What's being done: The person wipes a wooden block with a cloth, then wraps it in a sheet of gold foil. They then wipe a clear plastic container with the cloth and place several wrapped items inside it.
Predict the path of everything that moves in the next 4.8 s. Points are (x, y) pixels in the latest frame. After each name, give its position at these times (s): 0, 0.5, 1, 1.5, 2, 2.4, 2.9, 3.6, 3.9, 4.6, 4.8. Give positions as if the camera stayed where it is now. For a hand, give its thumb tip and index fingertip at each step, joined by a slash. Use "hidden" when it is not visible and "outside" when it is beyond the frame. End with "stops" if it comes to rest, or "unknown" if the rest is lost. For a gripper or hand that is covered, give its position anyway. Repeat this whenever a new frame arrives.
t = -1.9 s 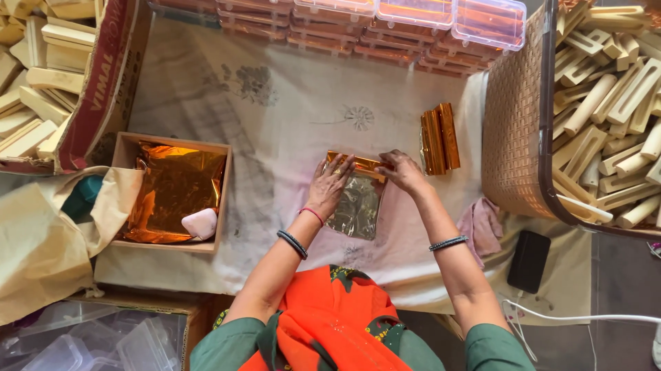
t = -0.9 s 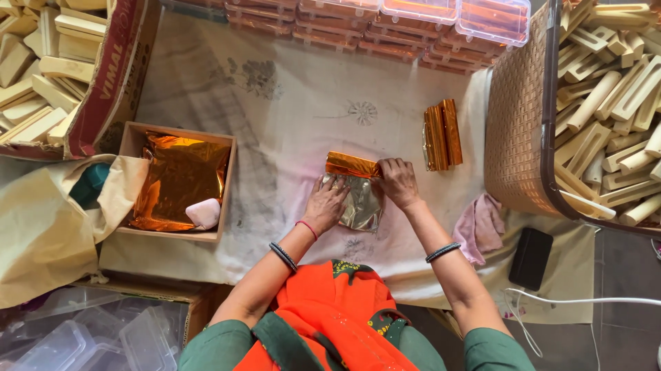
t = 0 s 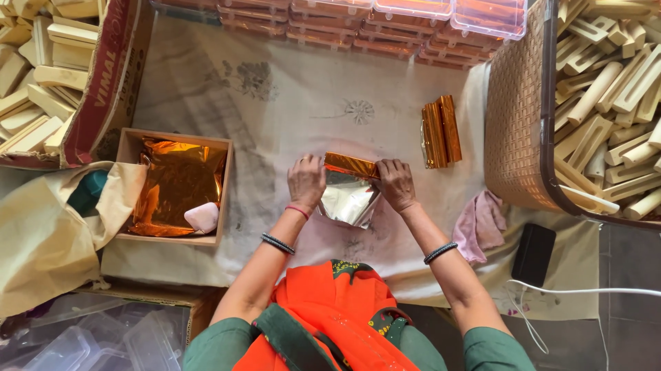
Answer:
gold foil-wrapped block: (351, 168) (361, 168) (356, 166) (358, 171) (358, 172) (361, 179) (360, 179) (358, 179) (356, 178) (348, 181) (346, 184)
left hand: (325, 168)/(320, 159) (337, 161)/(342, 157) (338, 173)/(337, 153) (345, 172)/(348, 154) (339, 171)/(344, 165) (340, 174)/(342, 166) (337, 180)/(343, 167) (335, 174)/(341, 167) (343, 186)/(341, 165) (349, 236)/(350, 215) (351, 237)/(347, 218)
right hand: (371, 182)/(377, 165) (373, 182)/(379, 164) (371, 179)/(374, 160) (370, 181)/(373, 162) (372, 185)/(372, 169) (373, 191)/(382, 166) (379, 189)/(380, 168) (373, 177)/(377, 170) (372, 180)/(374, 171) (372, 191)/(371, 176) (370, 197)/(371, 183)

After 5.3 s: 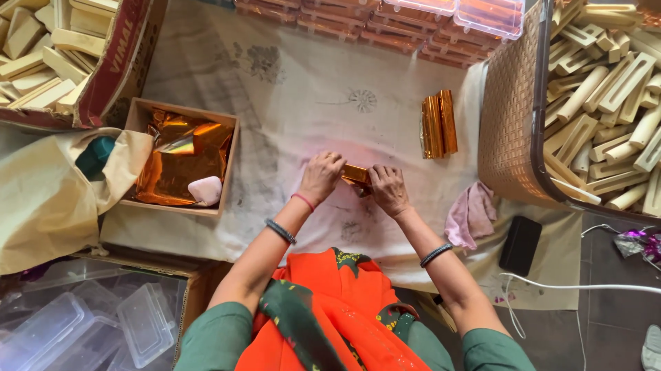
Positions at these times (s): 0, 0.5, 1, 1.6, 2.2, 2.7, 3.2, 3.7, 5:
gold foil-wrapped block: (354, 174) (358, 180) (361, 180) (358, 174) (356, 179) (347, 172) (395, 131) (415, 117) (426, 127)
left hand: (342, 172)/(344, 162) (343, 177)/(345, 170) (345, 179)/(346, 174) (350, 182)/(349, 165) (340, 178)/(346, 173) (340, 215)/(337, 211) (342, 219)/(337, 215) (342, 219)/(339, 213) (340, 226)/(338, 222)
right hand: (373, 181)/(371, 170) (373, 188)/(373, 169) (369, 183)/(370, 166) (366, 184)/(368, 169) (366, 189)/(368, 174) (366, 193)/(370, 175) (392, 158)/(407, 144) (414, 142)/(421, 128) (429, 238)/(438, 218)

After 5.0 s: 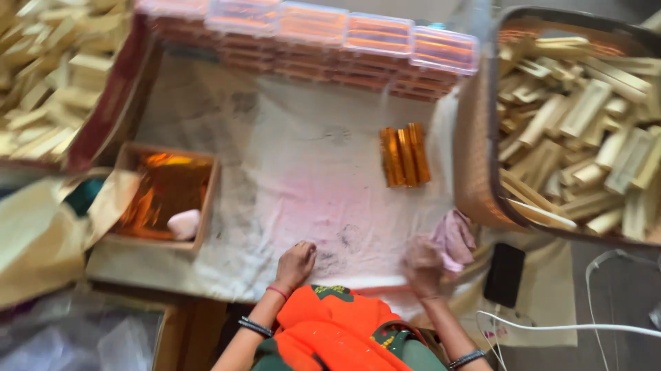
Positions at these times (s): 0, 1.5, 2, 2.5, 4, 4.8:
pink cloth: (453, 239) (446, 231) (448, 233) (448, 231) (327, 176) (325, 172)
right hand: (400, 262)/(407, 241) (434, 240)/(443, 225) (434, 242)/(442, 227) (434, 239)/(445, 227) (315, 190)/(315, 173) (322, 186)/(317, 172)

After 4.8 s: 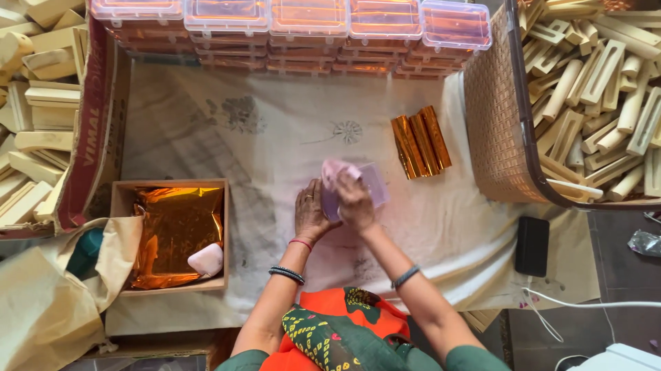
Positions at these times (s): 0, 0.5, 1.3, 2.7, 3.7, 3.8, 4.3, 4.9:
pink cloth: (340, 174) (368, 185) (370, 181) (364, 199) (333, 208) (335, 212) (354, 196) (364, 209)
left hand: (338, 216)/(319, 177) (345, 222)/(320, 177) (338, 191)/(341, 196) (349, 233)/(319, 186) (329, 223)/(310, 189) (333, 226)/(309, 189) (342, 233)/(315, 188) (346, 237)/(315, 190)
right hand: (342, 192)/(334, 178) (363, 207)/(360, 189) (371, 200)/(364, 188) (369, 190)/(372, 174) (329, 229)/(326, 215) (334, 233)/(329, 219) (352, 214)/(346, 202) (373, 182)/(378, 167)

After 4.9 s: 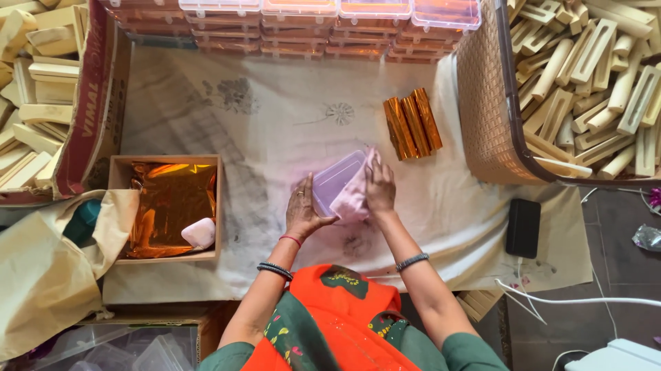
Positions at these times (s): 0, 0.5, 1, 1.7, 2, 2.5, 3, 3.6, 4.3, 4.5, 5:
pink cloth: (356, 193) (365, 204) (390, 173) (371, 164) (365, 179) (367, 139) (360, 149) (351, 136) (341, 154) (326, 168) (364, 163)
clear plastic container: (342, 182) (351, 183) (359, 167) (354, 180) (346, 183) (354, 139) (347, 160) (336, 160) (338, 166) (340, 163) (335, 171)
left hand: (338, 220)/(308, 172) (350, 205)/(333, 176) (359, 180)/(338, 139) (356, 193)/(350, 170) (344, 203)/(339, 176) (365, 141)/(358, 122) (356, 166)/(345, 148) (337, 175)/(320, 161) (329, 180)/(317, 169) (327, 184)/(314, 175) (344, 194)/(316, 159)
right hand: (366, 166)/(372, 152) (377, 176)/(384, 177) (408, 165)/(405, 170) (378, 155)/(375, 148) (382, 155)/(378, 153) (382, 124)/(383, 117) (377, 126)/(373, 120) (357, 141)/(355, 136) (339, 162)/(336, 157) (329, 179)/(325, 175) (395, 139)/(386, 136)

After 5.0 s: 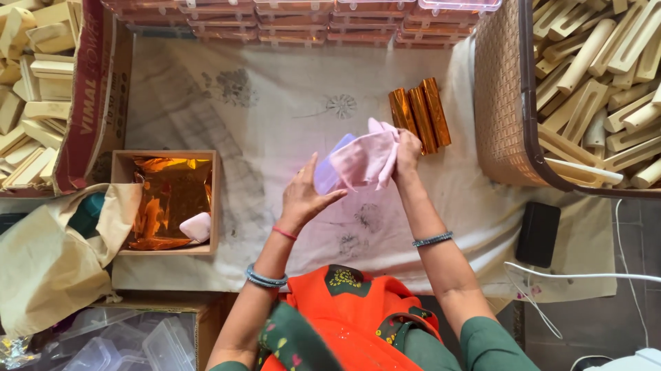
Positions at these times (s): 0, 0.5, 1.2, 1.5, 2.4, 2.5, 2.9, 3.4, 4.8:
pink cloth: (369, 157) (377, 132) (355, 129) (350, 123) (382, 176) (366, 176) (365, 142) (347, 167) (368, 159)
clear plastic container: (336, 167) (358, 149) (336, 159) (340, 151) (348, 171) stops
left hand: (343, 191)/(314, 156) (357, 164)/(345, 141) (341, 171)/(328, 151) (337, 169)/(323, 151) (331, 162)/(312, 147) (336, 178)/(318, 156) (351, 210)/(332, 172) (348, 206)/(329, 174) (351, 204)/(329, 174)
right hand: (402, 131)/(392, 129) (392, 128)/(388, 122) (342, 141)/(337, 139) (364, 123)/(354, 124) (395, 164)/(391, 163) (368, 177)/(368, 171) (357, 152)/(354, 129) (339, 182)/(333, 166) (343, 158)/(344, 134)

